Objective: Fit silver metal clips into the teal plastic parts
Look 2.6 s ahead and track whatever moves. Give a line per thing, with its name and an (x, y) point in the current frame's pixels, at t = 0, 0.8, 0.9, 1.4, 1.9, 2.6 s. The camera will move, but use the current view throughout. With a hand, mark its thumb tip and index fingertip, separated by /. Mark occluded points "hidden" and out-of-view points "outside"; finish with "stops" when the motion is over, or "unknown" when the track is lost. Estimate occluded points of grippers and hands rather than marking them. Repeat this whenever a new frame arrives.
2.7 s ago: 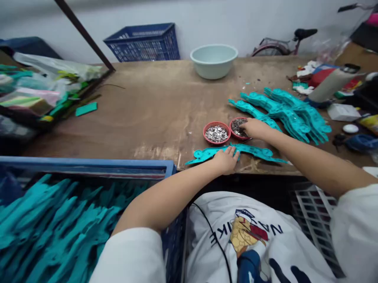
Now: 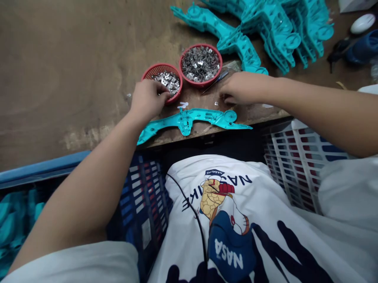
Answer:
left hand: (167, 94)/(168, 95) (196, 115)/(202, 116) (198, 118)/(203, 120) stops
right hand: (222, 100)/(219, 101) (216, 111)/(211, 118) (215, 110)/(210, 116) stops

